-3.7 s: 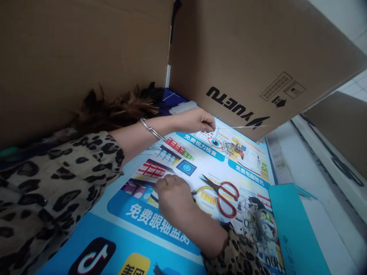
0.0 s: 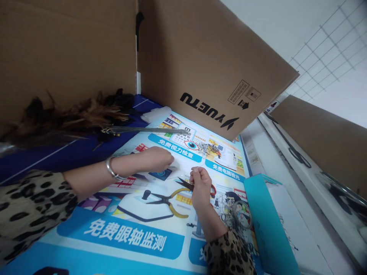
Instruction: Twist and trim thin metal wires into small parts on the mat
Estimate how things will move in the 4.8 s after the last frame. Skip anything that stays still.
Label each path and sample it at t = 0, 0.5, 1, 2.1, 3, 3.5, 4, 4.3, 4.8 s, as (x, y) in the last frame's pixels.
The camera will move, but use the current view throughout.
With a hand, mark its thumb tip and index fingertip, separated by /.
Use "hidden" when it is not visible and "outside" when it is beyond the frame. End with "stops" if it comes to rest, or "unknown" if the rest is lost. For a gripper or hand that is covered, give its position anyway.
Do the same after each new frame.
thin silver metal wire: (183, 163) (161, 155) (162, 158) (185, 171) (186, 169) (183, 162) (178, 159) (179, 162) (180, 163)
right hand: (195, 168)/(193, 172) (193, 168)/(192, 173) (193, 168)/(191, 172) (193, 168)/(191, 173) (201, 167)/(200, 172) (199, 169)/(197, 171) (192, 174)/(188, 176) (196, 177)/(192, 178) (198, 176)/(195, 176)

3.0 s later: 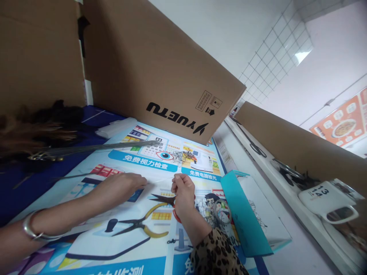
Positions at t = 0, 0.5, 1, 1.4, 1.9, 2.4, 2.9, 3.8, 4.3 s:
thin silver metal wire: (161, 182) (156, 175) (149, 173) (152, 175) (153, 177) (154, 174) (154, 168) (153, 173) (154, 177)
right hand: (176, 175)/(176, 180) (174, 178)/(173, 180) (168, 185)/(163, 189) (173, 187)/(169, 189) (174, 185)/(171, 187) (175, 185)/(170, 186) (169, 181)/(166, 182) (163, 178)/(165, 181) (161, 179)/(164, 182)

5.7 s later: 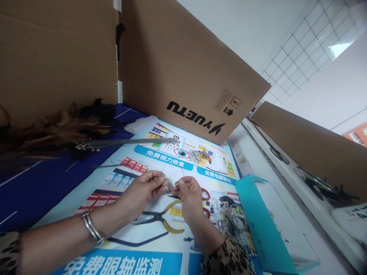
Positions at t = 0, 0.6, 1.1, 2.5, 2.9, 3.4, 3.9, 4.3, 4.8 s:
thin silver metal wire: (174, 168) (177, 179) (170, 179) (170, 179) (171, 178) (162, 186) (159, 193) (169, 192) (165, 193)
left hand: (169, 177)/(164, 177) (169, 180)/(165, 179) (165, 180)/(157, 190) (168, 167)/(163, 172) (170, 167)/(167, 175) (169, 175)/(166, 178) (167, 181)/(164, 184) (168, 190)/(164, 195) (159, 193)/(158, 200)
right hand: (179, 179)/(181, 182) (187, 178)/(188, 180) (179, 185)/(179, 186) (176, 186)/(175, 180) (179, 181)/(176, 182) (189, 203)/(185, 189) (195, 197)/(191, 194) (180, 192)/(178, 195) (173, 198)/(171, 203)

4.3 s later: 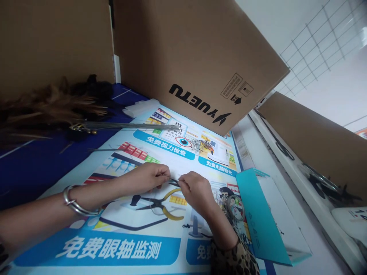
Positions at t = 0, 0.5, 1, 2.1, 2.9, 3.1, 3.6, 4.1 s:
thin silver metal wire: (170, 180) (166, 182) (160, 191) (162, 191) (176, 177) (177, 177) (167, 184) (166, 185)
left hand: (169, 179)/(165, 183) (159, 182)/(158, 188) unknown
right hand: (181, 182)/(178, 184) (174, 187)/(172, 192) (169, 188)/(167, 191) (172, 183)/(170, 183) (184, 174)/(180, 181) (185, 174)/(182, 179) (181, 175)/(180, 174) (178, 179)/(177, 177)

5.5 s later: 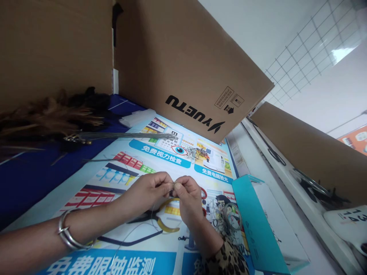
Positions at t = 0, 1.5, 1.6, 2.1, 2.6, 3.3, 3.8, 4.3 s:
thin silver metal wire: (163, 195) (168, 180) (167, 179) (167, 176) (169, 179) (168, 179) (167, 182) (164, 179)
left hand: (173, 185)/(167, 194) (162, 170)/(158, 175) (161, 168)/(158, 173) (164, 166)/(162, 172) (161, 173)/(158, 180) (159, 167)/(154, 182) (159, 168)/(161, 177) (156, 166)/(153, 182)
right hand: (176, 184)/(176, 186) (175, 183)/(171, 182) (177, 184)/(171, 181) (180, 181)/(176, 180) (181, 180)/(178, 181) (184, 178)/(183, 182) (180, 179)/(179, 182) (179, 183)/(177, 186)

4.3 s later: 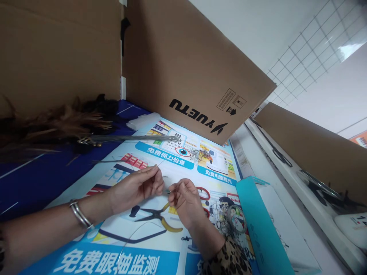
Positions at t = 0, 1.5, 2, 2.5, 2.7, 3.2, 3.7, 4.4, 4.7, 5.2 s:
thin silver metal wire: (167, 179) (130, 235) (136, 229) (134, 228) (133, 228) (145, 218) (149, 204) (168, 197) (171, 197) (175, 191)
left hand: (159, 167)/(157, 182) (147, 174)/(143, 184) (143, 176)/(136, 185) (142, 188)/(135, 194) (141, 206)/(129, 218) (155, 211)/(150, 219) (156, 193)/(147, 201) (162, 195)/(154, 205) (164, 192)/(158, 201) (172, 192)/(170, 201)
right hand: (181, 183)/(180, 186) outside/(136, 263) outside outside outside (133, 274)/(140, 274) (162, 222)/(164, 227) (176, 199)/(174, 202) (181, 195)/(178, 200) (184, 187)/(178, 193)

